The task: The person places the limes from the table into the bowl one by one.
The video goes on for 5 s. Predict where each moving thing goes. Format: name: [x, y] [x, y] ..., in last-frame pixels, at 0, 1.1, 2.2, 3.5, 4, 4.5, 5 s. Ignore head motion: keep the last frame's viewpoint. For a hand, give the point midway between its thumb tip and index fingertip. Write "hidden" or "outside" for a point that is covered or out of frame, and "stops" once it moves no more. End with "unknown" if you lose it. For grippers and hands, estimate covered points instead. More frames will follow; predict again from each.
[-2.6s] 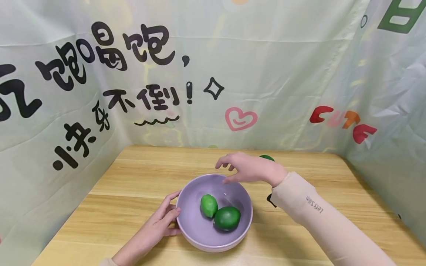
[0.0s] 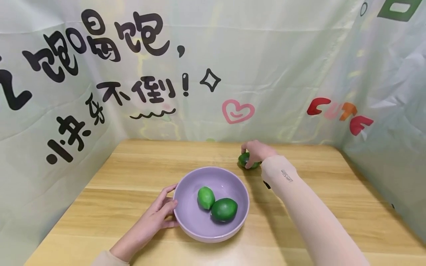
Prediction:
large mottled green lime: [246, 160] [246, 161] [247, 160] [239, 156] [236, 158] [231, 163] [227, 168]
right hand: [248, 163] [248, 163] [248, 162] [240, 159] [236, 161] [232, 167] [227, 172]

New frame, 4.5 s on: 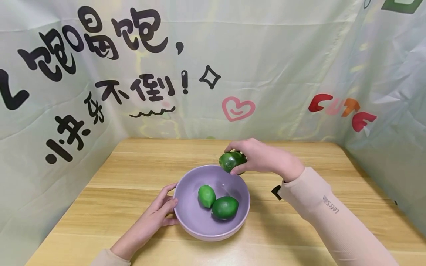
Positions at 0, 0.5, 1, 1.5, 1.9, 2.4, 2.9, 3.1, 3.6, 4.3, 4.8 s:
large mottled green lime: [232, 162] [227, 167] [224, 171] [223, 174] [222, 175] [219, 177] [217, 180] [217, 181] [216, 183] [215, 186] [215, 187]
right hand: [232, 165] [228, 170] [224, 174] [223, 178] [223, 179] [220, 182] [218, 184] [218, 185] [217, 186] [216, 189] [216, 191]

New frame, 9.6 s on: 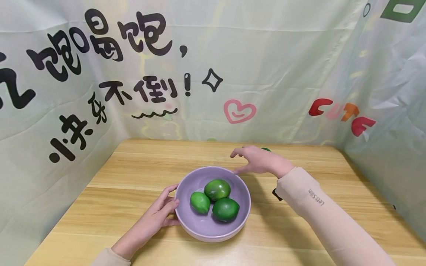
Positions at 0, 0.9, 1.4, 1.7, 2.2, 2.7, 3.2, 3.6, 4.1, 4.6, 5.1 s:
right hand: [236, 166] [252, 158] [257, 158] stops

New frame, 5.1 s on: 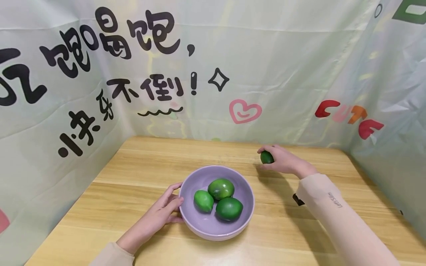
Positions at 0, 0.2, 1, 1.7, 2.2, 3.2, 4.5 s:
dark green lime: [268, 157] [266, 157] [253, 164] [239, 177] [228, 190] [212, 209] [207, 219]
right hand: [263, 161] [261, 160] [247, 168] [232, 183] [222, 197] [208, 218] [206, 224]

